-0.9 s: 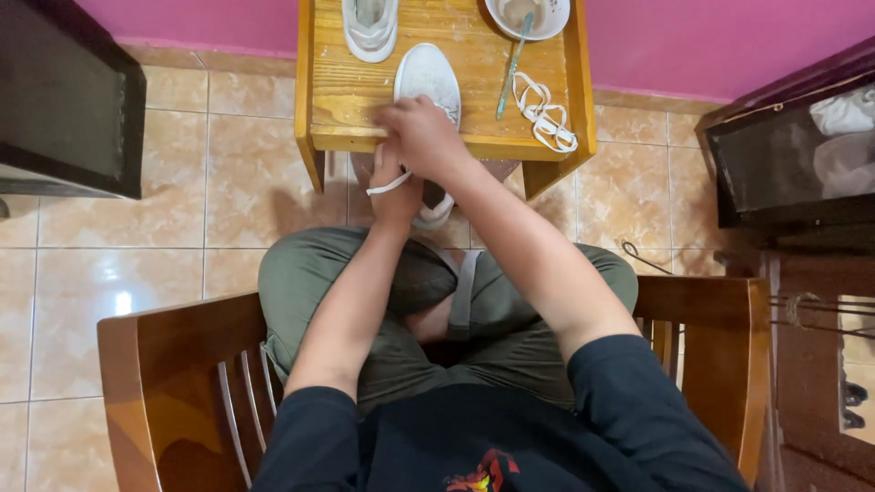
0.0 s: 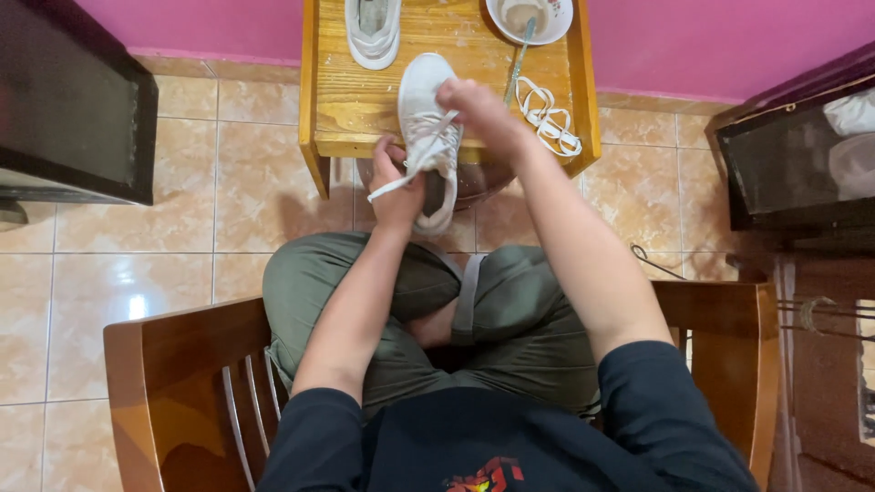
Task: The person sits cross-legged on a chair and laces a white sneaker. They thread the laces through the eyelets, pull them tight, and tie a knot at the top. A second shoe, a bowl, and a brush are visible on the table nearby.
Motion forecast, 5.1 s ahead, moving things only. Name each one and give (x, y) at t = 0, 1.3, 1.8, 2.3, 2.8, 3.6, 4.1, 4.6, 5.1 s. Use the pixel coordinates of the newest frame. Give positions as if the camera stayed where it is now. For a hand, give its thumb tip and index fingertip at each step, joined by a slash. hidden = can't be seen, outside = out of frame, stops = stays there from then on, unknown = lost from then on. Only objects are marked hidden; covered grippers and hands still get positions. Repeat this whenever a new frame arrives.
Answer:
white sneaker: (428, 137) (442, 116) (439, 114) (436, 116) (447, 109) stops
white shoelace: (424, 153) (437, 112) (437, 108) (434, 98) (440, 105) (448, 107) stops
left hand: (418, 160)/(391, 137) (430, 143)/(418, 114) (414, 89)/(417, 93) (403, 129)/(391, 150) (453, 131)/(427, 130) (438, 133)/(425, 130) (441, 142)/(428, 140) (450, 144)/(456, 130) (447, 140)/(443, 137)
right hand: (446, 94)/(442, 108) (472, 139)/(464, 146) (467, 132)/(457, 138) (472, 124)/(462, 127) (462, 134)/(457, 139) (465, 136)/(460, 131) (465, 143)/(463, 142) (462, 141)/(457, 138) (456, 140)/(454, 133)

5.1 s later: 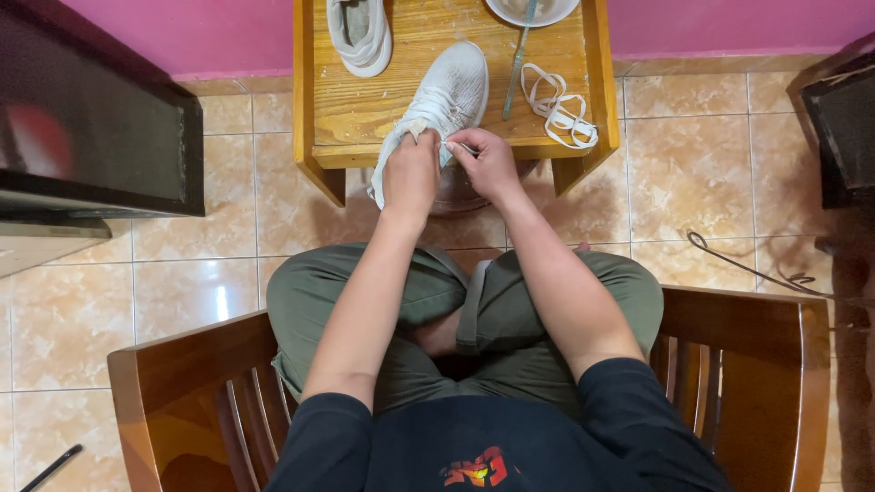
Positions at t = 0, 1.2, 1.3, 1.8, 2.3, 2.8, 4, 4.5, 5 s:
white sneaker: (433, 116) (412, 127) (435, 116) (438, 118) (429, 125) (455, 132) (436, 157) (427, 167) (430, 165)
white shoelace: (435, 109) (410, 143) (423, 170) (468, 268) (464, 183) (448, 166) (285, 109) (368, 157) (368, 153)
left hand: (436, 145)/(433, 142) (335, 167)/(339, 159) (307, 193)/(310, 188) outside (401, 232)/(395, 197) (381, 233)/(390, 233) (329, 136)/(336, 124) (417, 190)/(405, 180) (417, 191)/(408, 189)
right hand: (447, 144)/(445, 136) (444, 158)/(461, 127) (454, 152)/(481, 120) (447, 139)/(478, 109) (459, 151)/(477, 114) (509, 146)/(505, 101) (483, 195)/(464, 129) (466, 208)/(454, 136) (473, 210)/(458, 135)

